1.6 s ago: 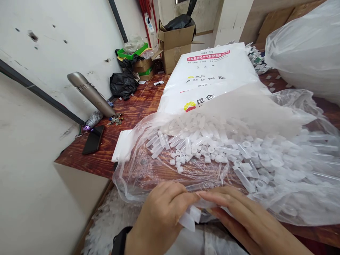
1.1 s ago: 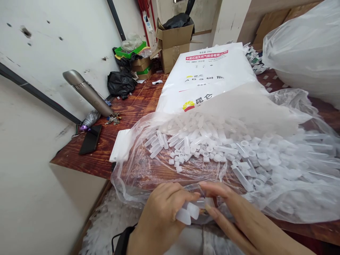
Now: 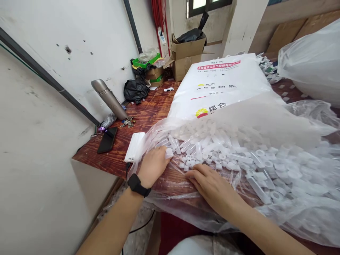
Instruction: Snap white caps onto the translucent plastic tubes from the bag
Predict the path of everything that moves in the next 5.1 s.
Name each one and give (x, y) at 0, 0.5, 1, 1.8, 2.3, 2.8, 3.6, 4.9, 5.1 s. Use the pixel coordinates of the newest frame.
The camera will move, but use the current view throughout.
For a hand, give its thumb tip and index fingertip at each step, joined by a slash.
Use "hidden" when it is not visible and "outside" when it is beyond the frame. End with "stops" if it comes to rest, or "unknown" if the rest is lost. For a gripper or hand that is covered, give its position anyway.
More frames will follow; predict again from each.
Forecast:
bunch of capped translucent tubes: (168, 153) (182, 186) (195, 210) (181, 177) (166, 149) (174, 173) (180, 191) hidden hidden
translucent plastic tube: hidden (199, 182) (210, 197) (191, 174) hidden hidden hidden hidden hidden
translucent plastic tube: hidden hidden hidden hidden hidden (194, 175) (203, 187) hidden hidden
white cap: hidden (211, 183) (218, 199) hidden hidden hidden hidden hidden hidden
left hand: (170, 154)/(168, 154) (194, 188)/(194, 184) (204, 202)/(204, 195) (181, 174)/(185, 170) (162, 152)/(163, 153) (194, 170)/(188, 168) (201, 184)/(194, 182) (110, 200)/(93, 196) (157, 169)/(157, 161)
right hand: (192, 176)/(185, 179) (210, 183)/(203, 178) (219, 206)/(204, 184) (204, 176)/(195, 165) (204, 170)/(192, 167) (214, 180)/(205, 175) (222, 192)/(207, 176) (218, 169)/(209, 164) (218, 170)/(208, 167)

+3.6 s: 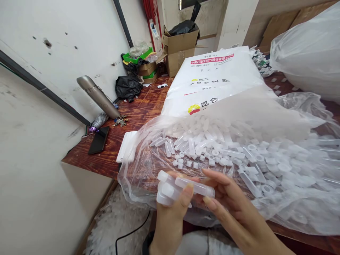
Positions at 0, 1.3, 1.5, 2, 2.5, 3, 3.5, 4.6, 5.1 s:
translucent plastic tube: hidden hidden hidden hidden (197, 192) (206, 203) (193, 185) (191, 187) (198, 207)
translucent plastic tube: hidden hidden hidden (173, 151) (173, 151) (173, 151) (173, 151) (202, 183) (206, 193)
left hand: (191, 184)/(185, 182) (101, 203)/(84, 200) (148, 169)/(149, 160) (167, 153)/(169, 146) (200, 198)/(201, 188) (210, 207)/(207, 201) (188, 188)/(192, 185) (200, 188)/(204, 181) (207, 198)/(207, 187)
right hand: (212, 191)/(198, 174) (211, 166)/(202, 161) (211, 167)/(201, 164) (223, 170)/(210, 162) (211, 194)/(199, 185) (218, 201)/(204, 185) (202, 189)/(191, 176) (213, 184)/(205, 171) (215, 194)/(206, 183)

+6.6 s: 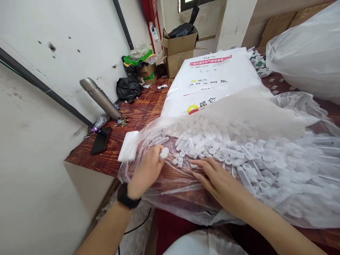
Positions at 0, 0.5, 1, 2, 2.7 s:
translucent plastic tube: (164, 152) (171, 157) (185, 191) (200, 220) (199, 217)
translucent plastic tube: (190, 172) (177, 152) (194, 184) (207, 211) (206, 209)
translucent plastic tube: hidden hidden (204, 185) (212, 199) (216, 203)
white cap: hidden (209, 167) (213, 179) (221, 200) (223, 205)
left hand: (166, 155)/(167, 152) (177, 156)/(176, 154) (204, 190)/(204, 186) (204, 201)/(209, 193) (209, 206)/(211, 197)
right hand: (197, 173)/(189, 165) (204, 168)/(202, 165) (215, 177)/(202, 173) (223, 201)/(211, 190) (219, 207)/(205, 181)

